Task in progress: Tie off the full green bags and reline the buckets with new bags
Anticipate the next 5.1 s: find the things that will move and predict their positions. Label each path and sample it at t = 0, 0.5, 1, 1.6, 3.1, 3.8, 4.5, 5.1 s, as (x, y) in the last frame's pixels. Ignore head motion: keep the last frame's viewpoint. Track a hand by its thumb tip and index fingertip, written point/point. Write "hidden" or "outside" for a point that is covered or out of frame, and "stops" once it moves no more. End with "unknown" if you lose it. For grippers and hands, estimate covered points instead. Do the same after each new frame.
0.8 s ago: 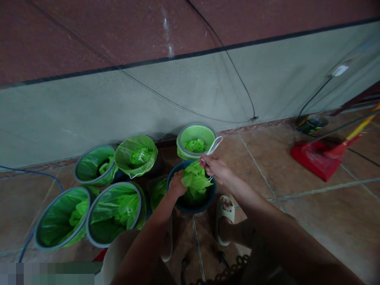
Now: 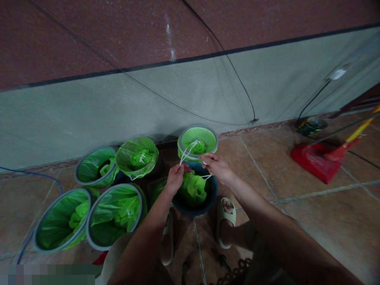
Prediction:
left hand: (185, 164)/(190, 168) (190, 164)/(195, 167) (208, 188)/(209, 191) (192, 168)/(193, 176) (191, 180)/(193, 180) (192, 174)/(196, 173) (169, 164)/(168, 162) (182, 164)/(182, 156)
right hand: (199, 156)/(199, 162) (205, 148)/(204, 154) (201, 147)/(193, 157) (197, 173)/(198, 179) (194, 178)/(189, 178) (195, 176)/(192, 174) (206, 172)/(202, 173) (192, 175)/(189, 170)

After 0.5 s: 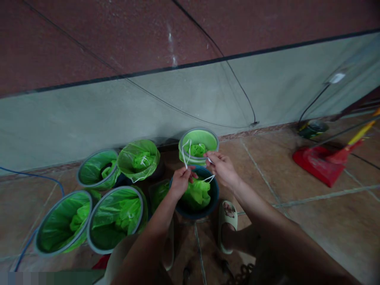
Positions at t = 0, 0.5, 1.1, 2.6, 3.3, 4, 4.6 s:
filled green drawstring bag: (197, 194) (199, 197) (195, 193) (196, 194) (198, 193) (196, 186) (194, 190)
left hand: (192, 167)/(196, 169) (209, 190)/(211, 193) (193, 171)/(194, 178) (193, 183)/(195, 182) (193, 177)/(197, 176) (171, 167)/(170, 165) (184, 167)/(183, 159)
right hand: (206, 151)/(205, 157) (203, 150)/(194, 160) (198, 175)/(199, 181) (195, 180)/(190, 180) (196, 179)/(194, 177) (207, 174)/(203, 176) (193, 178)/(190, 173)

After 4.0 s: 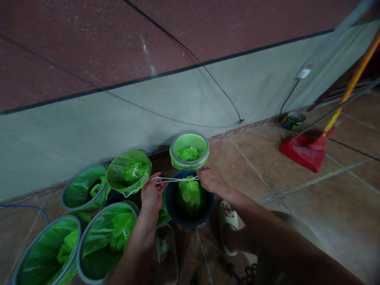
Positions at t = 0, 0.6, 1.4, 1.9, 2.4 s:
left hand: (161, 177)/(160, 175) (173, 176)/(172, 168) (188, 178)/(190, 180) (189, 182)/(194, 184) (187, 179)/(190, 185)
right hand: (200, 178)/(196, 180) (185, 185)/(183, 180) (188, 175)/(187, 175) (190, 175)/(191, 178) (190, 182)/(190, 182)

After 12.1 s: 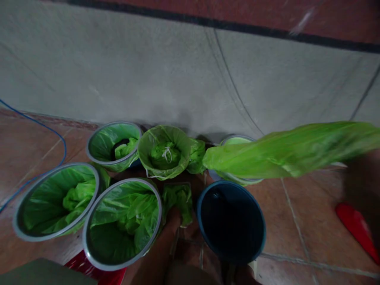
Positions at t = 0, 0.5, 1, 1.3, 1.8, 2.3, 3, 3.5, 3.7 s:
empty green bin liner: hidden hidden outside hidden (309, 278) (256, 282) hidden outside outside

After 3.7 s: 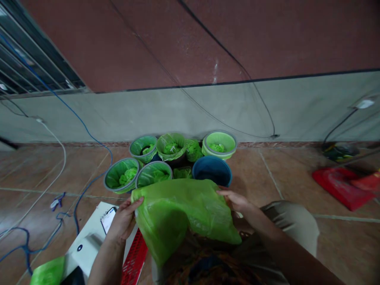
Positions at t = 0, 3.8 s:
empty green bin liner: (181, 212) (213, 175)
left hand: (146, 201)/(145, 196) (207, 163)/(210, 166)
right hand: (217, 193)/(211, 191) (221, 175)/(219, 170)

